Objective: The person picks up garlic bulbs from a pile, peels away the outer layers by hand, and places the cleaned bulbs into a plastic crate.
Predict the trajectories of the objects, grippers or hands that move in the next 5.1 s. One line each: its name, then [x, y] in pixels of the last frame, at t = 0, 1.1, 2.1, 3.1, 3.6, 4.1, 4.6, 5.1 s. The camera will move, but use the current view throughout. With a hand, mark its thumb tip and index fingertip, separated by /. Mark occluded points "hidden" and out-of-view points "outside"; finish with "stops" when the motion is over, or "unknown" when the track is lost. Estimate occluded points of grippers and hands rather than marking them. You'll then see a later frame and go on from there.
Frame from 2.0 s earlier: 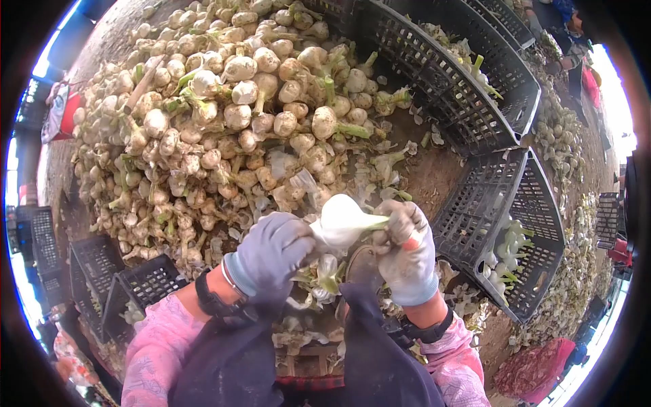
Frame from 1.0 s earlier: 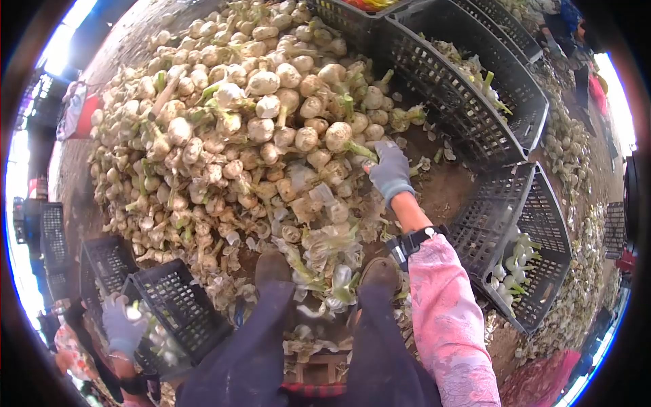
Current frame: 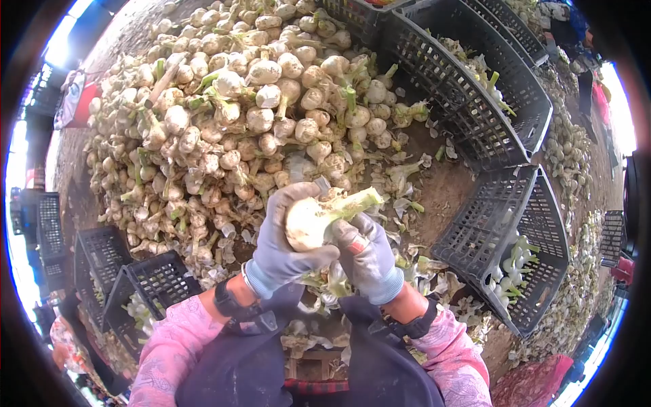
garlic bulb with thick green stem: [308, 223] [324, 237] [345, 232] [116, 293] hidden hidden hidden hidden
left hand: [334, 255]/[307, 189] [314, 255]/[316, 225] [323, 263]/[328, 252] [120, 290]/[111, 275] [231, 266]/[227, 228] [324, 255]/[313, 212] [319, 248]/[304, 203] [294, 224]/[317, 218]
right hand: [340, 225]/[327, 215] [393, 225]/[369, 220] [390, 224]/[375, 216] [326, 310]/[317, 301] [309, 236]/[306, 232] [326, 236]/[322, 219] [329, 238]/[319, 224] [324, 237]/[319, 228]

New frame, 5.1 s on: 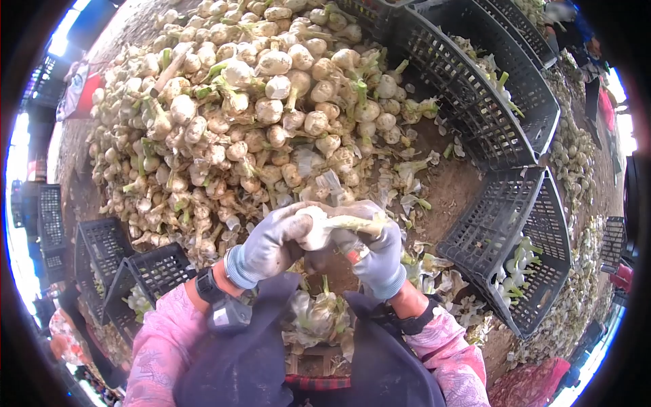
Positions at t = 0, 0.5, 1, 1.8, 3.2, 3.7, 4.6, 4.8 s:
garlic bulb with long pale stem: [313, 227] [314, 220] [318, 223] [318, 229] [337, 240] [342, 236] hidden hidden
garlic bulb with stem: hidden hidden hidden hidden hidden hidden [349, 209] [318, 217]
left hand: [307, 219]/[329, 213] [327, 239]/[317, 204] [332, 235]/[316, 199] [330, 245]/[329, 205] [312, 213]/[314, 216] [281, 189]/[300, 193] [334, 233]/[330, 213] [330, 234]/[322, 196]
right hand: [337, 233]/[332, 223] [340, 229]/[335, 216] [342, 227]/[343, 213] [345, 246]/[337, 221] [355, 250]/[341, 221] [362, 239]/[348, 227] [343, 225]/[361, 192] [354, 222]/[354, 201]

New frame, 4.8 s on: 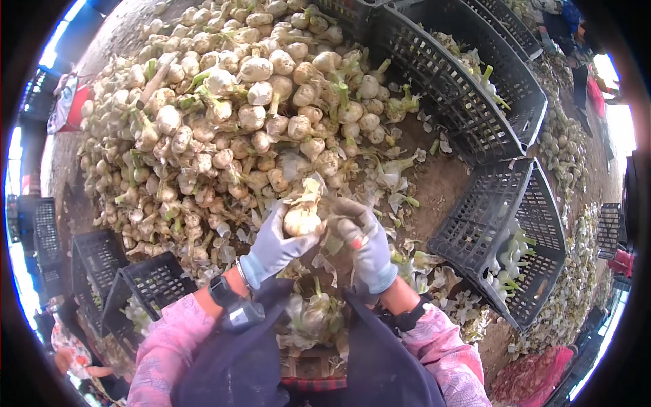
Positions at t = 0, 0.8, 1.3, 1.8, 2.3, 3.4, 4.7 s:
garlic bulb with stem: [302, 220] [305, 249] [311, 239] [337, 245] [373, 268] [338, 219] [118, 278]
left hand: [315, 236]/[306, 199] [274, 239]/[320, 229] [290, 245]/[288, 206] [311, 225]/[334, 210] [327, 242]/[343, 216] [339, 233]/[339, 220] [102, 272]/[110, 264]
right hand: [338, 224]/[338, 202] [327, 257]/[328, 236] [365, 257]/[362, 233] [385, 276]/[377, 258] [427, 277]/[403, 270] [358, 234]/[361, 218] [351, 197]/[346, 175]

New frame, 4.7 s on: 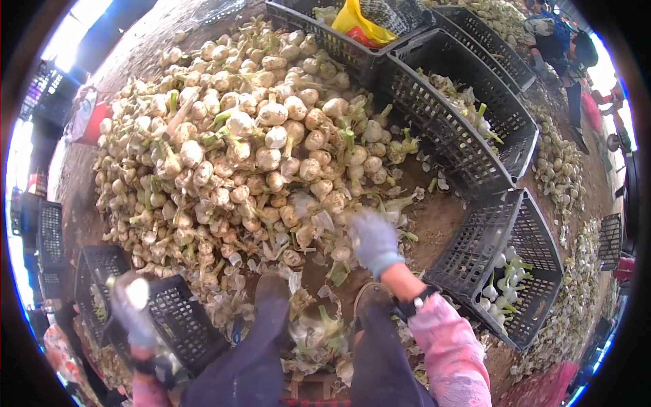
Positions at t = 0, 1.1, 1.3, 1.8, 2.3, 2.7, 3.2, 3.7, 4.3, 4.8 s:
garlic bulb with bright green stem: hidden [310, 252] [320, 261] [355, 285] [361, 270] [341, 271] [326, 268] [364, 298] [355, 304] [383, 265]
left hand: [122, 284]/[129, 278] [324, 272]/[316, 217] [343, 279]/[327, 229] [378, 292]/[369, 253] [392, 293]/[374, 243] [361, 296]/[351, 246] [340, 286]/[332, 238] [344, 303]/[351, 289] [344, 313]/[356, 288] [331, 316]/[335, 306]
right hand: [355, 233]/[351, 213] [331, 247]/[322, 233] [338, 256]/[329, 249] [373, 290]/[368, 275] [389, 280]/[387, 261] [378, 279]/[365, 278] [348, 308]/[364, 264] [381, 310]/[367, 291] [381, 326]/[359, 302] [421, 254]/[413, 237]

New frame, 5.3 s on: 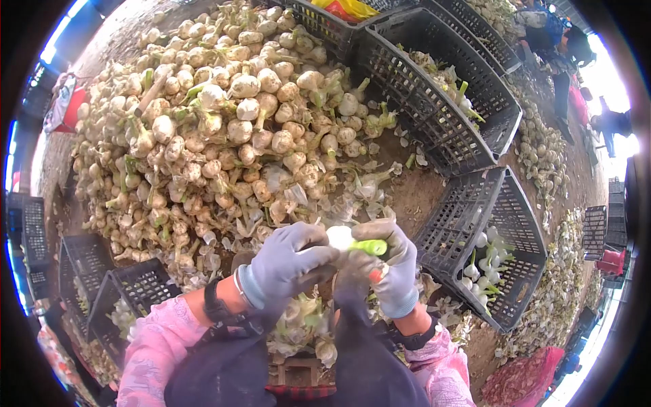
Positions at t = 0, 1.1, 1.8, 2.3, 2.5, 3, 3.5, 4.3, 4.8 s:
garlic bulb with bright green stem: [341, 240] [542, 267] hidden hidden hidden hidden hidden hidden hidden
small garlic bulb with thin stem: [262, 190] [264, 189] [248, 231] [279, 236] [292, 235] [331, 247] [341, 252] [340, 246] [334, 228]
left hand: [327, 275]/[333, 254] [258, 208]/[263, 177] [271, 241]/[260, 209] [299, 250]/[294, 209] [310, 253]/[299, 209] [331, 254]/[310, 200] [324, 248]/[317, 207] [311, 238]/[333, 233] [288, 236]/[291, 220]
right hand: [349, 253]/[359, 232] [533, 255]/[530, 252] [277, 229]/[279, 220] [308, 228]/[305, 229] [311, 238]/[317, 226] [312, 235]/[309, 224] [323, 240]/[314, 236] [331, 246]/[330, 225] [367, 219]/[353, 207]

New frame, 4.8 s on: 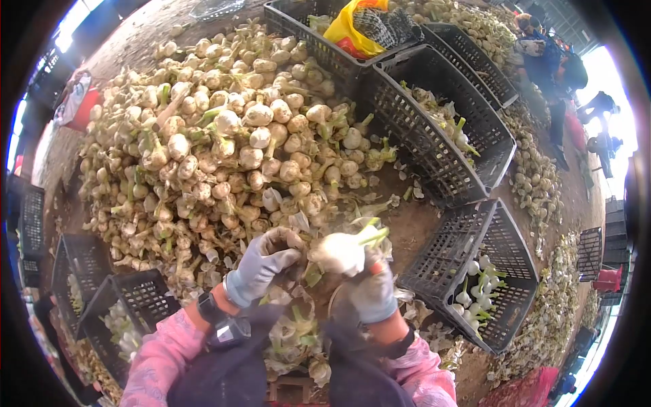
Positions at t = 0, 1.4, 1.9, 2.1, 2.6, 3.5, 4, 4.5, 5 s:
small garlic bulb with thin stem: [339, 253] [332, 263] [318, 275] [314, 275] [321, 271] [489, 273] hidden hidden hidden
garlic bulb with ragged stem: hidden hidden hidden hidden hidden hidden hidden [301, 225] [296, 251]
left hand: [295, 259]/[298, 245] [317, 290]/[332, 245] [300, 268]/[303, 258] [292, 256]/[299, 257] [265, 237]/[285, 236] [284, 244]/[287, 241] [309, 266]/[308, 259] [288, 247]/[285, 241] [304, 263]/[297, 229]
right hand: [367, 247]/[354, 235] [329, 278]/[329, 246] [313, 295]/[321, 263] [321, 295]/[317, 258] [339, 279]/[326, 250] [437, 246]/[407, 230] [320, 222]/[319, 185] [307, 242]/[309, 213] [313, 246]/[305, 237]

